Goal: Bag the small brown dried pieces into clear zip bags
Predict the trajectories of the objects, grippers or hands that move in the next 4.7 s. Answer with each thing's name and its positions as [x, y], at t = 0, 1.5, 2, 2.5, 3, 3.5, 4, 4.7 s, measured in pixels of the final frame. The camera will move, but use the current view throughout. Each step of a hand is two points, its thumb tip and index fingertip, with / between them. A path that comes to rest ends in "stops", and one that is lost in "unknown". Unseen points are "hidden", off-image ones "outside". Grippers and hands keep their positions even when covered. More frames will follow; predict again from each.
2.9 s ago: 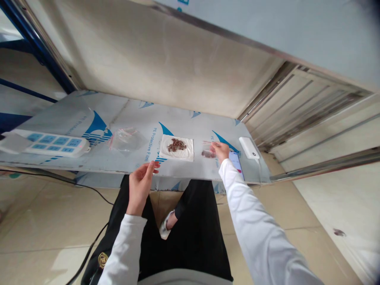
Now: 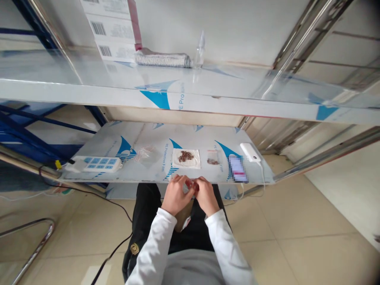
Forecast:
small clear zip bag: [189, 188] [204, 223] [182, 203] [163, 208] [169, 192] [185, 168] [183, 169] [173, 174]
left hand: [192, 188]/[192, 185] [210, 236]/[211, 210] [188, 205]/[187, 198] [173, 208]/[166, 197] [178, 190]/[173, 182] [192, 169]/[188, 163] [188, 171]/[185, 165] [180, 173]/[176, 168]
right hand: [195, 187]/[189, 185] [203, 222]/[199, 223] [186, 192]/[185, 197] [190, 157]/[187, 155] [188, 153]/[186, 153] [187, 164]/[184, 162] [183, 169]/[183, 166] [188, 162]/[185, 161]

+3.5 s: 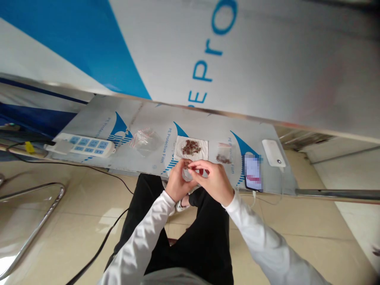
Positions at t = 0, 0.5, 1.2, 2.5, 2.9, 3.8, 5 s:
small clear zip bag: [188, 174] [184, 173] [171, 175] [173, 177] [174, 177] [194, 190] [193, 198]
left hand: [197, 176]/[193, 167] [191, 177]/[188, 168] [180, 176]/[175, 168] [181, 177]/[177, 169] [181, 177]/[177, 169] [190, 185]/[188, 182] [194, 193]/[193, 192]
right hand: [190, 172]/[187, 169] [184, 176]/[185, 171] [192, 154]/[189, 152] [189, 154]/[186, 153] [189, 152]/[188, 152] [200, 187]/[199, 182] [197, 192]/[197, 192]

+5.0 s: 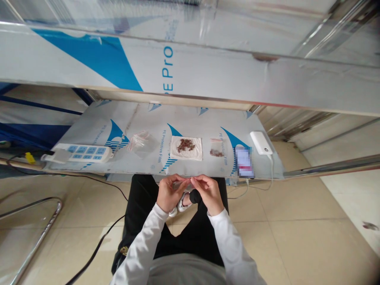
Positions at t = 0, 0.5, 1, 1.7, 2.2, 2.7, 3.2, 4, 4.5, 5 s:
small clear zip bag: [189, 185] [207, 164] [216, 148] stops
small clear zip bag: hidden hidden hidden [137, 143] [137, 148] [169, 174] [179, 187] [183, 191] [168, 188] [166, 181]
left hand: [190, 182]/[189, 182] [181, 168]/[190, 172] [148, 157]/[142, 155] [137, 147]/[130, 144] [135, 148]/[134, 148] [174, 173]/[171, 166] [180, 183]/[182, 182] [188, 201]/[188, 176] [176, 186]/[172, 183] [173, 181]/[170, 178]
right hand: [192, 180]/[193, 181] [211, 151]/[211, 151] [222, 146]/[228, 141] [199, 190]/[197, 184] [192, 189]/[189, 185] [174, 167]/[171, 163] [184, 186]/[179, 184] [184, 194]/[186, 195] [193, 150]/[189, 146] [194, 146]/[190, 145]

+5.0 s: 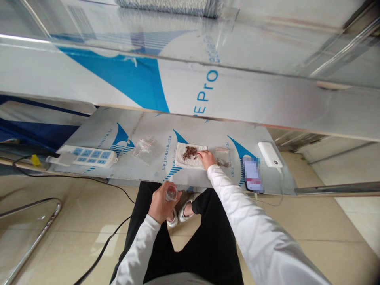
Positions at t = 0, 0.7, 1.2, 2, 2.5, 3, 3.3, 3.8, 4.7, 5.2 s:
small clear zip bag: [171, 192] [180, 188] [175, 186] [170, 187] [169, 187] [178, 190] [180, 194] [185, 196] stops
left hand: [178, 192]/[175, 189] [186, 188]/[184, 182] [177, 189]/[179, 180] [178, 183]/[173, 181] [177, 184]/[172, 181] [185, 191]/[183, 186] [188, 199]/[182, 185] [182, 191]/[181, 190] stops
right hand: [199, 154]/[195, 153] [182, 188]/[178, 188] [172, 188]/[171, 184] [199, 155]/[198, 156] [193, 159]/[191, 158] [177, 197]/[176, 188] [191, 196]/[190, 197] [191, 197]/[191, 186] [192, 197]/[192, 193] [195, 196]/[194, 192]

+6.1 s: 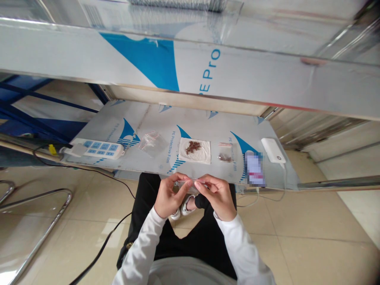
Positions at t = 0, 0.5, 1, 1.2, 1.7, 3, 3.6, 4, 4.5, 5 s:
small clear zip bag: [192, 187] [194, 186] [194, 184] [192, 184] [192, 186] [191, 187] [191, 189] [196, 185] [226, 153] [225, 153]
left hand: [191, 183]/[190, 182] [191, 184]/[190, 183] [189, 185]/[188, 182] [187, 183]/[186, 181] [187, 184]/[187, 184] [189, 185]/[189, 184] [193, 187]/[192, 188] [191, 179]/[197, 181] [163, 161]/[161, 159] [157, 151]/[154, 148]
right hand: [197, 185]/[196, 185] [198, 185]/[199, 184] [200, 183]/[200, 183] [201, 184]/[199, 181] [198, 185]/[196, 185] [193, 184]/[193, 185] [196, 185]/[195, 185] [208, 178]/[203, 176] [233, 144]/[239, 142] [216, 195]/[215, 187]

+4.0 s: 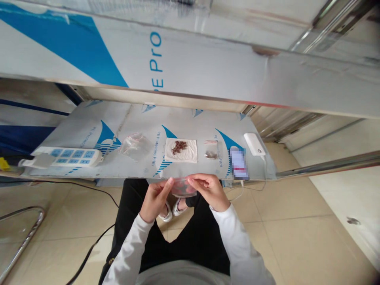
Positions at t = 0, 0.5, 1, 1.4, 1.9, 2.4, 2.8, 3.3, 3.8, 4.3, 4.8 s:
small clear zip bag: [181, 187] [212, 150] stops
small clear zip bag: hidden hidden [133, 148] [163, 171] [170, 187] [169, 183] [176, 197] [157, 194] [151, 192] [152, 184] [161, 186]
pinch of brown dried pieces: hidden hidden hidden hidden hidden hidden hidden hidden [173, 148] [172, 153] [161, 183]
left hand: [175, 181]/[181, 182] [147, 164]/[145, 162] [140, 154]/[137, 151] [167, 184]/[166, 173] [170, 183]/[170, 182] [167, 191]/[165, 197] [180, 208]/[179, 185] [166, 192]/[162, 188] [160, 190]/[155, 188] [160, 184]/[156, 181] [168, 185]/[166, 180]
right hand: [192, 179]/[188, 177] [217, 141]/[223, 138] [202, 193]/[202, 186] [170, 168]/[170, 166] [172, 193]/[169, 182] [180, 188]/[173, 187] [179, 197]/[176, 196] [176, 157]/[176, 157] [174, 151]/[172, 151] [170, 154]/[171, 153] [164, 187]/[161, 185]

